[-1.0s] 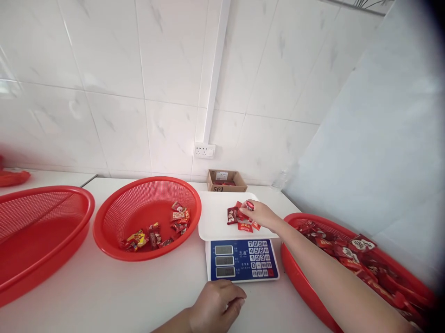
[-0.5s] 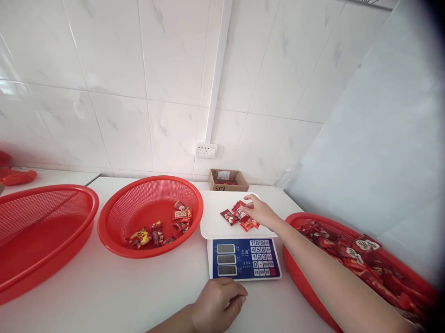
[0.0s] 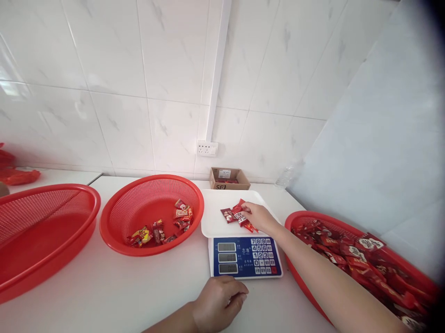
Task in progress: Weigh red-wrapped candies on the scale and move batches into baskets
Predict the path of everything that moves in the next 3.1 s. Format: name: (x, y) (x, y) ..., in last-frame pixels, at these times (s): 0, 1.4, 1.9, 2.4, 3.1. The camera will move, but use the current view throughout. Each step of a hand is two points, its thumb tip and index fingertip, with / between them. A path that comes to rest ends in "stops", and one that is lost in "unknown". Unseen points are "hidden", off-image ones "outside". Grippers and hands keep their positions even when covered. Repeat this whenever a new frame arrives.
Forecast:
left hand: (242, 296)/(251, 298) (249, 310)/(255, 308) (249, 310)/(255, 309) (249, 311)/(256, 309) (246, 308)/(253, 308)

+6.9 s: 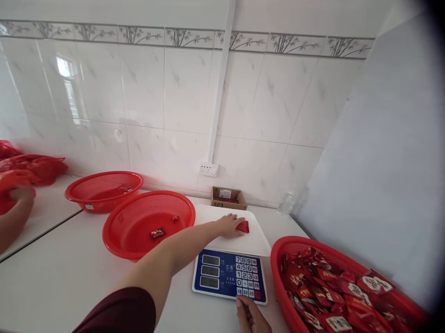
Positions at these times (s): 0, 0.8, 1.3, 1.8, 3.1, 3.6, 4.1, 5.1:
bunch of red-wrapped candies: (242, 227) (167, 234) (163, 231) stops
bunch of red-wrapped candies: hidden hidden hidden hidden (217, 221) (218, 223) (218, 225) (203, 218)
left hand: (244, 233)/(244, 220) (169, 253)/(179, 236) (199, 265)/(206, 261) (208, 300)/(216, 304) (204, 291)/(211, 293) (205, 294)/(211, 297) stops

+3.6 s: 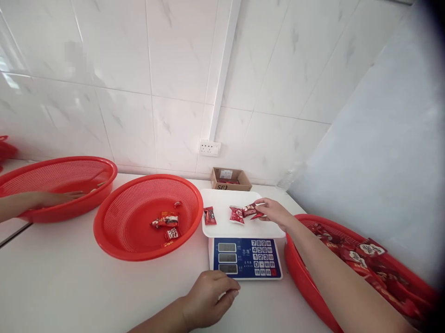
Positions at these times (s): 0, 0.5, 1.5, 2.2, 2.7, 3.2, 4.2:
bunch of red-wrapped candies: (240, 214) (237, 215) (228, 213) (239, 217) stops
red and white wrapped candy: hidden hidden hidden hidden (313, 241) (242, 223) (239, 229)
left hand: (234, 292)/(241, 293) (234, 292)/(241, 292) (234, 291)/(240, 292) (241, 309)/(246, 306) (240, 311)/(246, 308) (239, 304)/(244, 303) (241, 314)/(246, 311)
right hand: (255, 206)/(253, 204) (248, 203)/(253, 203) (227, 218)/(225, 208) (304, 265)/(293, 252) (310, 240)/(305, 235) (240, 226)/(233, 221) (278, 238)/(276, 226)

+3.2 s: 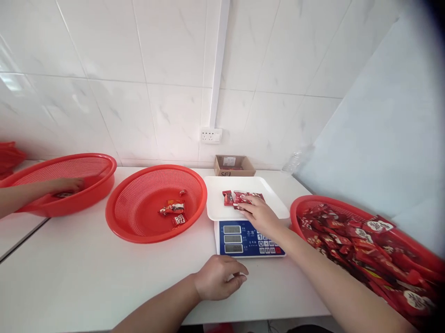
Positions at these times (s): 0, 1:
right hand: (244, 209)/(237, 205) (280, 218)/(279, 207)

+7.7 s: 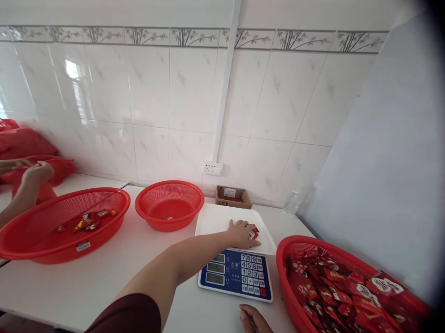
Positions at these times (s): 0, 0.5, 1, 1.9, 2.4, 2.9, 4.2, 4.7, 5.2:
bunch of red-wrapped candies: (254, 232) (239, 216) (214, 216) (169, 215) stops
left hand: (261, 243)/(255, 227) (239, 221)/(240, 213) unknown

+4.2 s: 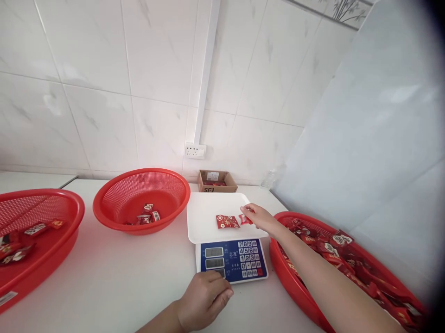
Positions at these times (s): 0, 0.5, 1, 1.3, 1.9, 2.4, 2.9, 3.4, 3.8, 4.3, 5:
small handful of red-wrapped candies: hidden hidden hidden hidden hidden (294, 232) (309, 221) (238, 214) (231, 207) (232, 213) (231, 212)
right hand: (242, 207)/(243, 211) (242, 215)/(242, 201) (274, 216)/(268, 211) (294, 267)/(284, 247) (287, 248)/(285, 232) (290, 234)/(285, 232) (306, 223)/(301, 219) (239, 217)/(234, 212) (231, 209)/(227, 202) (240, 226)/(232, 209) (228, 234)/(223, 228)

